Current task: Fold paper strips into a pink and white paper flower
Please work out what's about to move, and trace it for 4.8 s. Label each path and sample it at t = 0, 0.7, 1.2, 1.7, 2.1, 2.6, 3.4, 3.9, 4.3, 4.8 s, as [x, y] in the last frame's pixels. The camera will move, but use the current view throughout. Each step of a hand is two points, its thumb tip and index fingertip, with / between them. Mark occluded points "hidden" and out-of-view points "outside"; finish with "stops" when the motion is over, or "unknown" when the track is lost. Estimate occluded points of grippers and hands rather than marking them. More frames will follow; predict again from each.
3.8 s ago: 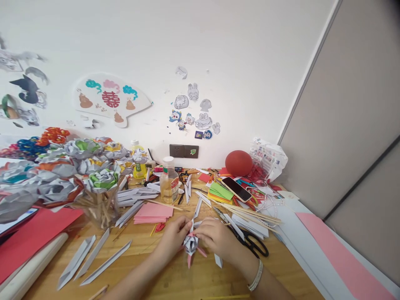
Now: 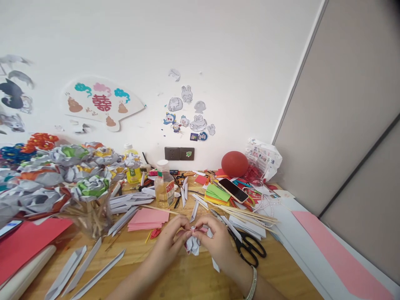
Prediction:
pink and white paper flower: [193, 242] [195, 247] [193, 255] [194, 254] [193, 250] [192, 254] stops
left hand: [192, 230]/[190, 236] [195, 236]/[190, 240] [196, 237]/[189, 243] [193, 239]/[189, 245] [194, 230]/[192, 237] [196, 231]/[188, 240] [194, 229]/[189, 238] [191, 232]/[188, 240] stops
right hand: [194, 233]/[194, 231] [193, 237]/[198, 236] [191, 240]/[195, 237] [195, 238]/[196, 242] [195, 236]/[193, 241] [191, 242]/[191, 244] [190, 240]/[187, 246] [189, 255]/[191, 252] [192, 246]/[193, 250] [191, 248]/[191, 250]

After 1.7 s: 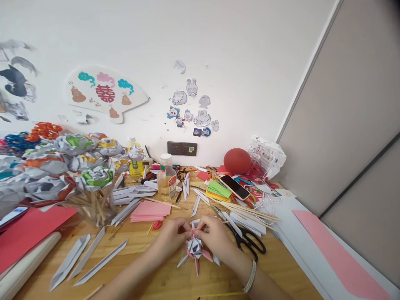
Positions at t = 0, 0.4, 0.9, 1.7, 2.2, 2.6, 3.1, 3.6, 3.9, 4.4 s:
pink and white paper flower: [195, 247] [194, 243] [193, 247] [191, 246] [189, 247] [191, 248] [190, 247] [188, 241] [189, 240] [187, 228]
left hand: [194, 232]/[190, 237] [196, 224]/[193, 230] [197, 225]/[189, 232] [195, 223]/[190, 231] [192, 225]/[189, 233] [192, 226]/[188, 234] [193, 226]/[187, 233] [189, 219]/[186, 227] [189, 218]/[185, 228] [185, 210]/[183, 219]
right hand: [196, 231]/[197, 235] [196, 230]/[194, 234] [192, 235]/[192, 237] [191, 233]/[188, 238] [190, 247]/[192, 245] [193, 239]/[194, 242] [191, 240]/[192, 243] [192, 233]/[186, 236] [192, 232]/[187, 240] [205, 217]/[198, 221]

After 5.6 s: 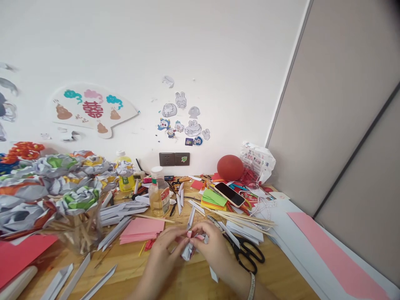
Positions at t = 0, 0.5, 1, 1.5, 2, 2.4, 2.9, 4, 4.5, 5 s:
pink and white paper flower: [189, 247] [189, 251] [187, 273] [184, 270] [181, 268] [179, 262] [180, 266] [189, 249] [190, 248] [187, 253]
left hand: [189, 238]/[190, 234] [189, 238]/[185, 245] [192, 258]/[183, 263] [189, 245]/[185, 253] [188, 245]/[181, 250] [188, 239]/[181, 245] [188, 239]/[181, 246] [189, 236]/[185, 238] [189, 239]/[193, 233] [188, 238]/[185, 243]
right hand: [193, 239]/[190, 234] [189, 242]/[192, 239] [183, 262]/[191, 255] [186, 256]/[187, 257] [184, 252]/[179, 262] [184, 249]/[178, 259] [183, 258]/[176, 265] [193, 235]/[194, 234] [193, 237]/[192, 233] [191, 243]/[193, 240]

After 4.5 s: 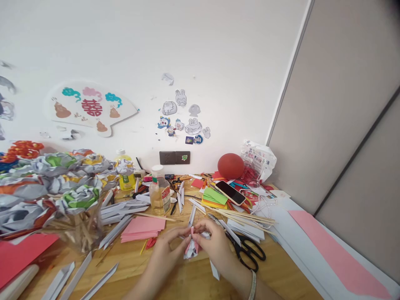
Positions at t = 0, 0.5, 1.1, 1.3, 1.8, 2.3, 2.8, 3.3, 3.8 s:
pink and white paper flower: [191, 246] [188, 252] [190, 266] [191, 262] [192, 264] [190, 263] [188, 259] [187, 258] [191, 250]
left hand: [190, 237]/[194, 231] [190, 236]/[186, 241] [192, 246]/[184, 255] [189, 247]/[187, 251] [191, 252]/[186, 257] [192, 241]/[188, 247] [190, 237]/[185, 242] [187, 236]/[183, 240] [185, 235]/[181, 242]
right hand: [194, 235]/[193, 231] [192, 241]/[194, 238] [187, 252]/[195, 248] [190, 244]/[196, 248] [193, 248]/[197, 252] [190, 247]/[185, 251] [190, 242]/[182, 254] [190, 243]/[186, 255] [188, 253]/[184, 243]

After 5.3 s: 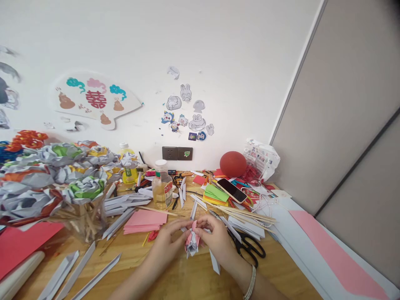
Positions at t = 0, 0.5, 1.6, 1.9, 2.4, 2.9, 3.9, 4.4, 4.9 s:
pink and white paper flower: [192, 240] [191, 246] [189, 260] [188, 257] [187, 257] [190, 261] [185, 259] [189, 240] [196, 229]
left hand: [191, 230]/[196, 224] [193, 230]/[191, 235] [189, 244]/[189, 249] [190, 237]/[191, 237] [191, 232]/[183, 240] [194, 235]/[187, 241] [189, 233]/[182, 239] [186, 220]/[180, 228] [191, 225]/[186, 229]
right hand: [194, 229]/[195, 226] [194, 233]/[196, 231] [191, 244]/[191, 243] [189, 245]/[192, 248] [187, 245]/[185, 251] [192, 246]/[189, 249] [182, 265]/[182, 263] [206, 220]/[197, 228] [199, 218]/[200, 219]

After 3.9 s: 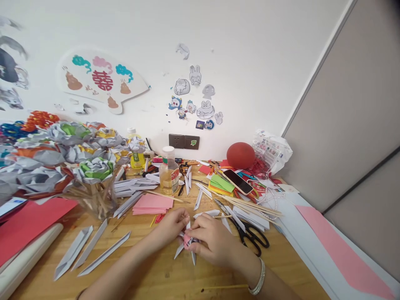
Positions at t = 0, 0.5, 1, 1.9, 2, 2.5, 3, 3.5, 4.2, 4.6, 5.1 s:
pink and white paper flower: [190, 242] [194, 225] [201, 215] [198, 225] [198, 226] [203, 241] [200, 236] [199, 239] [198, 236] stops
left hand: [194, 219]/[187, 223] [192, 206]/[186, 213] [197, 211]/[192, 215] [196, 217]/[196, 217] [197, 217]/[195, 217] [204, 227]/[195, 232] [198, 225]/[193, 233] [201, 227]/[194, 234] [199, 217]/[194, 223] [198, 215]/[192, 221] [196, 214]/[191, 220]
right hand: [188, 247]/[187, 245] [213, 207]/[203, 214] [205, 205]/[205, 207] [201, 217]/[200, 215] [201, 218]/[199, 216] [197, 226]/[203, 226] [199, 222]/[199, 225] [202, 228]/[198, 229] [199, 223]/[193, 224] [199, 220]/[193, 228] [198, 221]/[194, 233]

